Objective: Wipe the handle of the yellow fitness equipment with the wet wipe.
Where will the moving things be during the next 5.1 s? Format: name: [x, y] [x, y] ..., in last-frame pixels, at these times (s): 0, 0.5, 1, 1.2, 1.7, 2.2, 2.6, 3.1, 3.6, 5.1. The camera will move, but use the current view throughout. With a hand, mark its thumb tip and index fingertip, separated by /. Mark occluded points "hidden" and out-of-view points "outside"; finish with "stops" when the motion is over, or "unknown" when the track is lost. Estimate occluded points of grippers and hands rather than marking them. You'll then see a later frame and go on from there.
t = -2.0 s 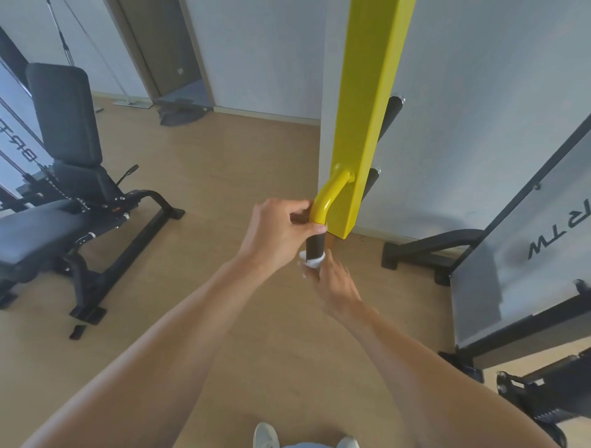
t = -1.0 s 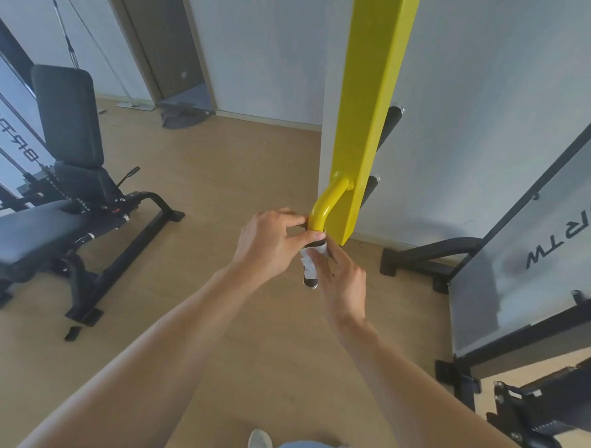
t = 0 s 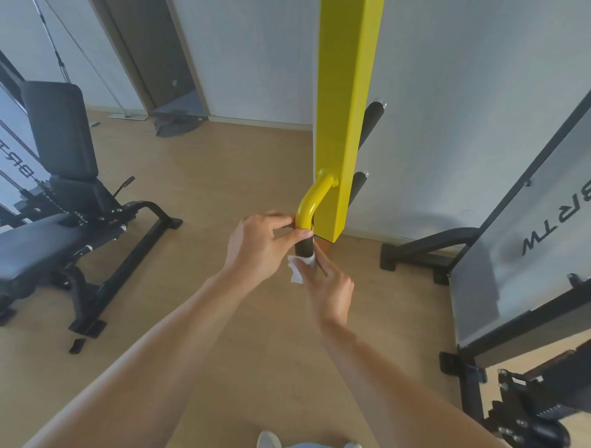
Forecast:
white wet wipe: [298, 268] [295, 314] [220, 249] [219, 224] [307, 179] [358, 177] [360, 180] [358, 185] [369, 189] [359, 182]
left hand: [311, 226]/[306, 221] [303, 230]/[307, 228] [216, 226]/[220, 238] [214, 213]/[212, 217] [301, 173]/[305, 175] [368, 159]/[376, 166] [367, 172]/[372, 173] stops
right hand: [296, 256]/[308, 235] [294, 308]/[293, 312] [224, 242]/[221, 245] [227, 218]/[222, 222] [312, 176]/[310, 172] [349, 175]/[363, 181] [359, 180]/[373, 179] [356, 178]/[371, 189] [355, 195]/[371, 190] [358, 181]/[369, 183]

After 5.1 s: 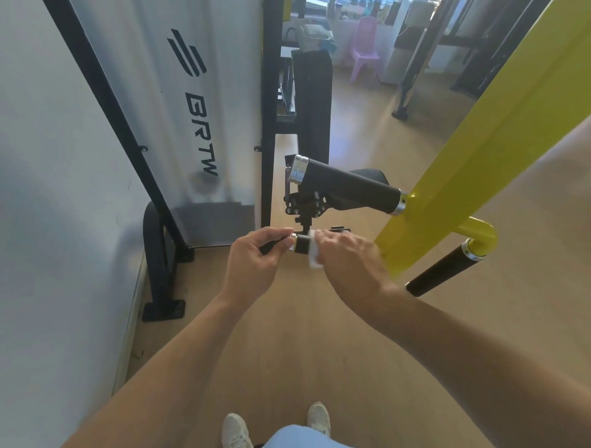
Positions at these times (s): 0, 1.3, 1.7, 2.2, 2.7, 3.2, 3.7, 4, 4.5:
white wet wipe: [315, 249] [330, 176] [314, 180] [306, 182] [319, 183] [329, 177] [332, 188] [323, 183] [321, 185]
left hand: [290, 240]/[293, 230] [301, 159]/[308, 149] [298, 160]/[305, 145] [300, 160]/[301, 142] [298, 160]/[299, 142] [300, 159]/[299, 141] [297, 161]/[298, 144] [300, 163]/[301, 147] [299, 164]/[302, 149]
right hand: [321, 248]/[317, 235] [327, 209]/[334, 175] [312, 202]/[320, 167] [320, 202]/[315, 167] [318, 192]/[324, 170] [338, 196]/[343, 165] [352, 200]/[355, 171] [339, 191]/[342, 165] [318, 203]/[337, 174]

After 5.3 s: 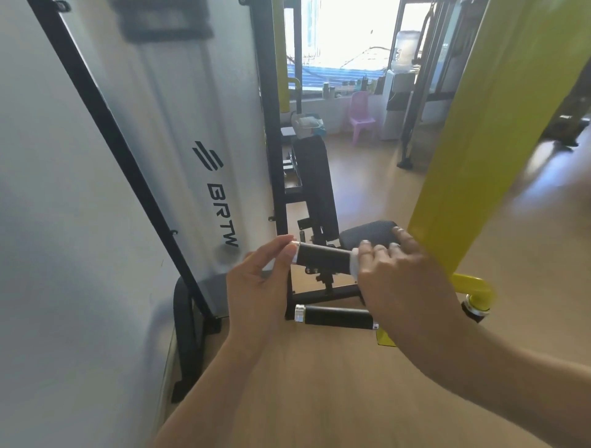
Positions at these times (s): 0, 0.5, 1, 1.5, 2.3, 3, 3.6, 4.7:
white wet wipe: [355, 264] [340, 261] [445, 372] [471, 338] [471, 336] [461, 328] [459, 337] [447, 352]
left hand: [293, 243]/[293, 232] [291, 242]/[291, 230] [342, 295]/[328, 281] [481, 343]/[475, 312] [486, 342]/[491, 286] [468, 300]/[469, 278] [468, 302]/[456, 271] [471, 296]/[463, 269]
right hand: [372, 255]/[377, 245] [356, 260]/[354, 241] [451, 358]/[438, 361] [489, 333]/[473, 304] [454, 340]/[460, 298] [463, 314]/[458, 296] [458, 320]/[451, 295] [443, 334]/[434, 319]

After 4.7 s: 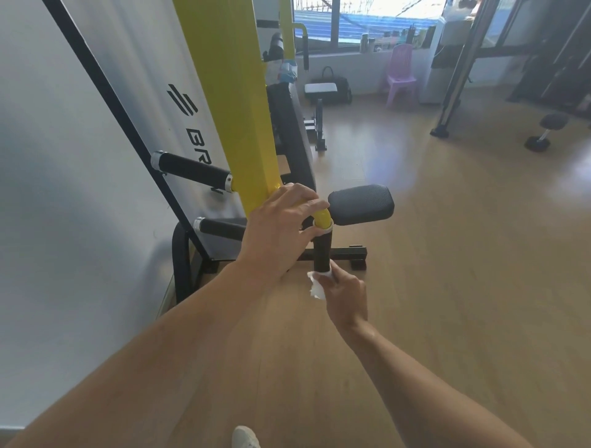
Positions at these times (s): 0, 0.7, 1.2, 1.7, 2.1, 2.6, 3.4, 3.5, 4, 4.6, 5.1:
white wet wipe: [318, 285] [319, 254] [323, 283] [194, 256] [182, 235] [207, 234] [156, 159] [153, 169] [152, 169] [137, 158] [180, 183]
left hand: [322, 229]/[319, 203] [324, 230]/[321, 205] [317, 233]/[322, 207] [160, 251]/[159, 241] [175, 225]/[181, 217] [198, 231]/[201, 221] [136, 148]/[151, 145] [152, 158]/[158, 150] [154, 157]/[159, 149] [129, 159]/[144, 181] [132, 158]/[135, 159]
right hand: [315, 268]/[318, 257] [331, 249]/[335, 232] [331, 270]/[330, 261] [196, 240]/[191, 236] [175, 240]/[185, 240] [213, 241]/[210, 231] [153, 163]/[162, 147] [133, 174]/[169, 168] [154, 180]/[163, 174] [120, 154]/[145, 168] [189, 185]/[187, 171]

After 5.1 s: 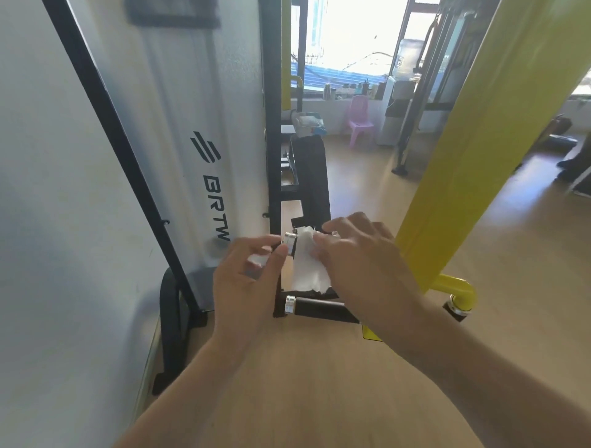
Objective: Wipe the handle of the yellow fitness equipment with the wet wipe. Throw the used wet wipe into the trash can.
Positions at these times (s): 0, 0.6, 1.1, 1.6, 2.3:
white wet wipe: [309, 261] [361, 267] [269, 265] [149, 440] outside
left hand: [281, 242]/[283, 243] [296, 232]/[299, 223] [251, 264]/[270, 255] [136, 434]/[150, 435] outside
right hand: [322, 263]/[318, 249] [390, 269]/[399, 254] [286, 258]/[280, 247] [134, 439]/[154, 419] outside

